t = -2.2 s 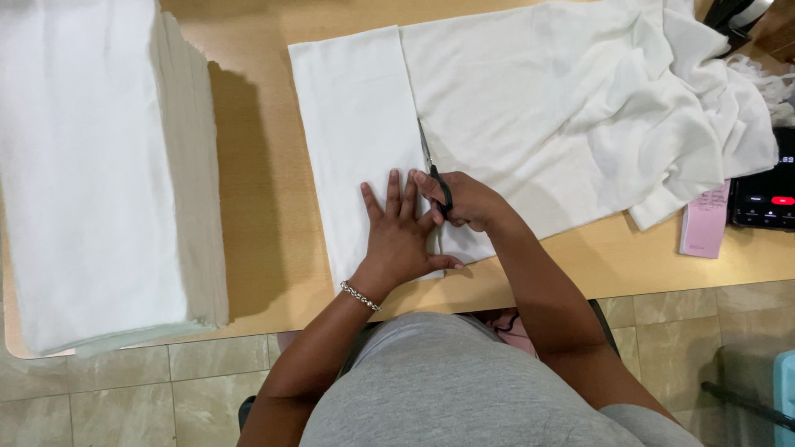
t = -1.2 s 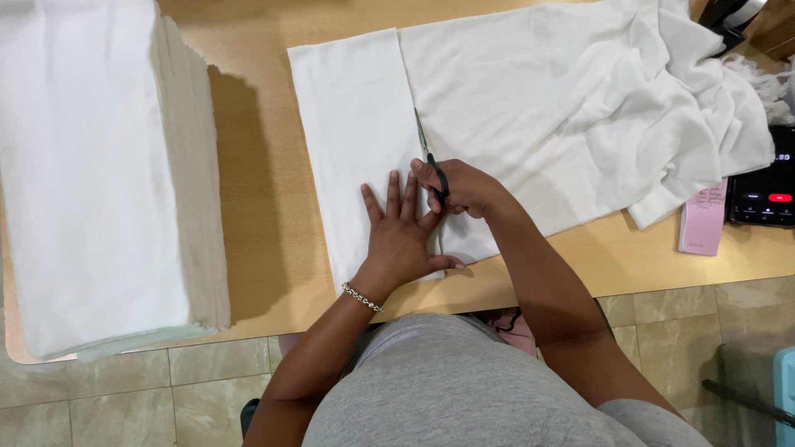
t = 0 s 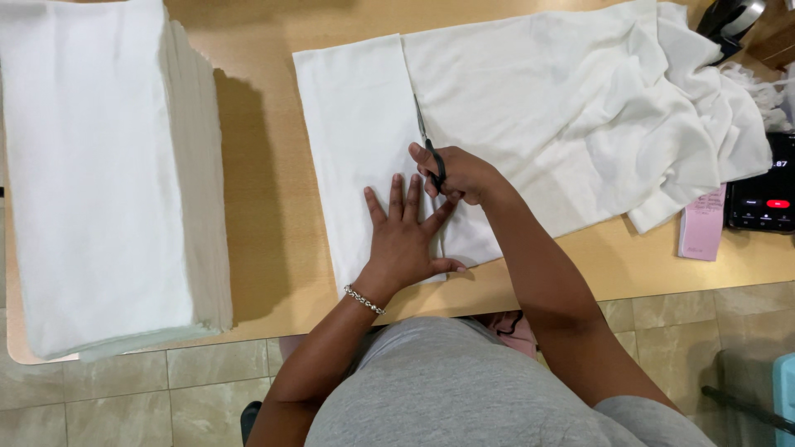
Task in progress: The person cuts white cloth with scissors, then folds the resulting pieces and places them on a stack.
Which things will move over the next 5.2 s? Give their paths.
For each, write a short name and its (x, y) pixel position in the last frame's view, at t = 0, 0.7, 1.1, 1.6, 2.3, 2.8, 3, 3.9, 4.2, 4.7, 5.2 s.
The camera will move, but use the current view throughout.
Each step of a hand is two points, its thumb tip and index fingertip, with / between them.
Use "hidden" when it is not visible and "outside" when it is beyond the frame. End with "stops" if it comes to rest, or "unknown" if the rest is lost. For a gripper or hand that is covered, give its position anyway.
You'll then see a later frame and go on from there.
black-handled scissors: (427, 140) (426, 136) (425, 132) (423, 127) (421, 119) (420, 114) (419, 112) (417, 99) (418, 99) (415, 89) (414, 83)
right hand: (407, 140)/(423, 174) (406, 140)/(425, 171) (403, 137)/(424, 166) (401, 131)/(421, 161) (402, 121)/(420, 153) (399, 117)/(418, 148) (397, 115)/(418, 146) (398, 102)/(418, 134) (394, 100)/(417, 131) (391, 87)/(413, 123) (389, 80)/(412, 118)

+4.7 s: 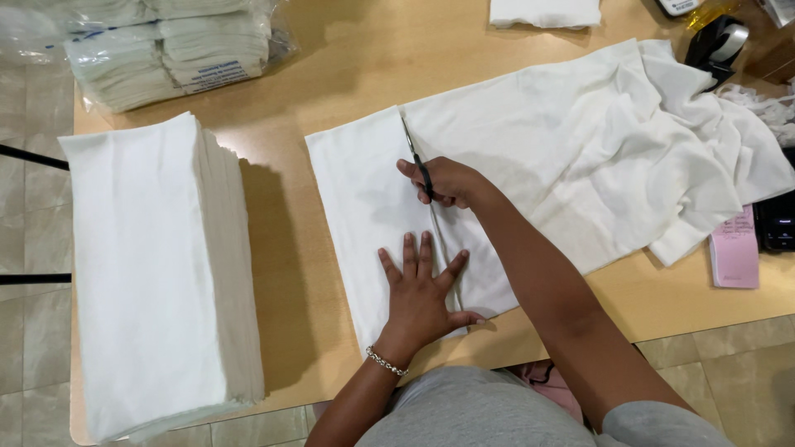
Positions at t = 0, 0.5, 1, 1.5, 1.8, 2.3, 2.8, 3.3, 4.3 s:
black-handled scissors: (416, 158) (414, 153) (412, 146) (410, 141) (410, 141) (407, 137) (406, 134) (407, 131) (572, 214)
left hand: (486, 320)/(466, 250) (486, 321)/(466, 251) (484, 319)/(466, 251) (485, 319)/(466, 251) (484, 319)/(466, 251) (484, 319)/(465, 252) (485, 318)/(465, 250) (485, 322)/(467, 252) (331, 149)/(323, 133)
right hand: (394, 159)/(418, 186) (391, 154)/(417, 182) (391, 150)/(415, 175) (389, 145)/(414, 169) (387, 148)/(414, 168) (383, 143)/(411, 164) (383, 140)/(409, 158) (381, 139)/(410, 154) (582, 234)/(593, 202)

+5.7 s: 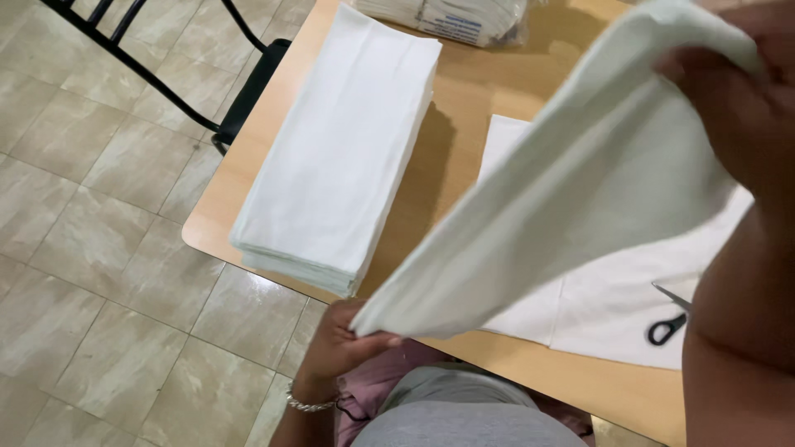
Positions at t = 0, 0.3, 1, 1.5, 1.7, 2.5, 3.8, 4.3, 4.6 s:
black-handled scissors: (677, 317) (677, 317) (677, 317) (677, 317) (677, 317) (698, 315) (766, 377) stops
long white cloth: (634, 292) (634, 292) (634, 292) (634, 292) (634, 292) (769, 272) (684, 249) (654, 234) (656, 228)
rectangular white cloth piece: (571, 199) (380, 133) (342, 154) (352, 134) stops
left hand: (402, 340)/(372, 343) (266, 270)/(270, 232) (308, 244)/(285, 218) (246, 292)/(162, 311) (319, 302)/(302, 285) (657, 268)/(648, 214) (586, 247)/(580, 196) (576, 245)/(583, 193) (584, 238)/(580, 188)

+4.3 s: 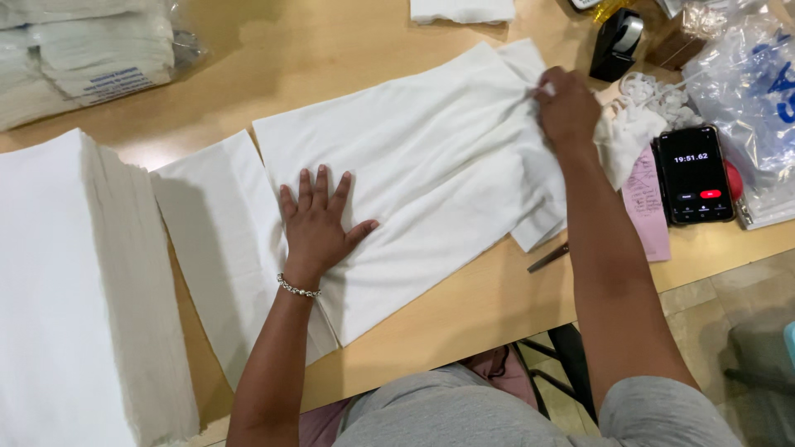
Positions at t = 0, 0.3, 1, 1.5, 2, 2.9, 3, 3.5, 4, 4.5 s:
long white cloth: (416, 180) (418, 171) (425, 148) (424, 158) (435, 189) (439, 178) (439, 181) (438, 178) (449, 178) (445, 167)
left hand: (375, 224)/(347, 173) (376, 214)/(344, 168) (373, 171)/(336, 126) (422, 280)/(423, 235) (392, 258)/(385, 228) (386, 151)/(353, 115) (383, 136)/(361, 104) (377, 121)/(355, 92) (440, 84)/(426, 68) (434, 51)/(426, 50)
right hand: (537, 90)/(540, 84) (545, 78)/(562, 63) (580, 56)/(585, 46) (565, 162)/(570, 150) (579, 129)/(563, 122) (518, 57)/(551, 22) (466, 82)/(487, 51) (460, 99)/(485, 75) (429, 174)/(448, 138) (430, 173)/(452, 134)

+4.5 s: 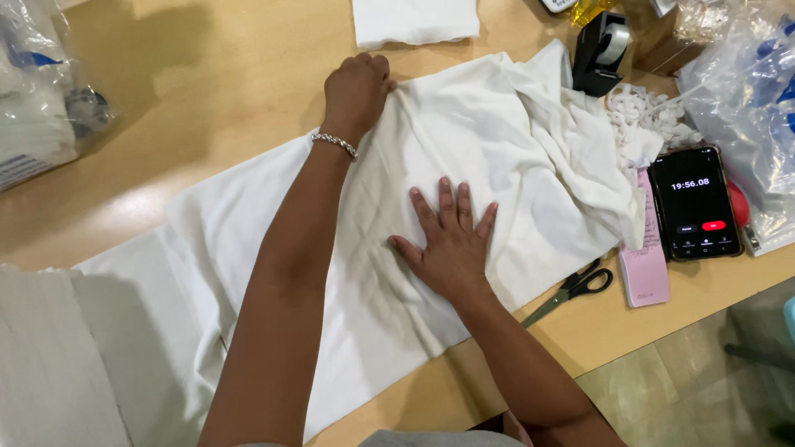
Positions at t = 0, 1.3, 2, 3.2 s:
long white cloth: (410, 236) (404, 244) (401, 243) (398, 263)
left hand: (390, 84)/(379, 85) (344, 201)/(302, 155) (353, 206)/(281, 154) (307, 396)/(263, 366)
right hand: (394, 240)/(416, 190) (407, 98)/(415, 90) (358, 129)/(369, 90) (418, 257)/(429, 209)

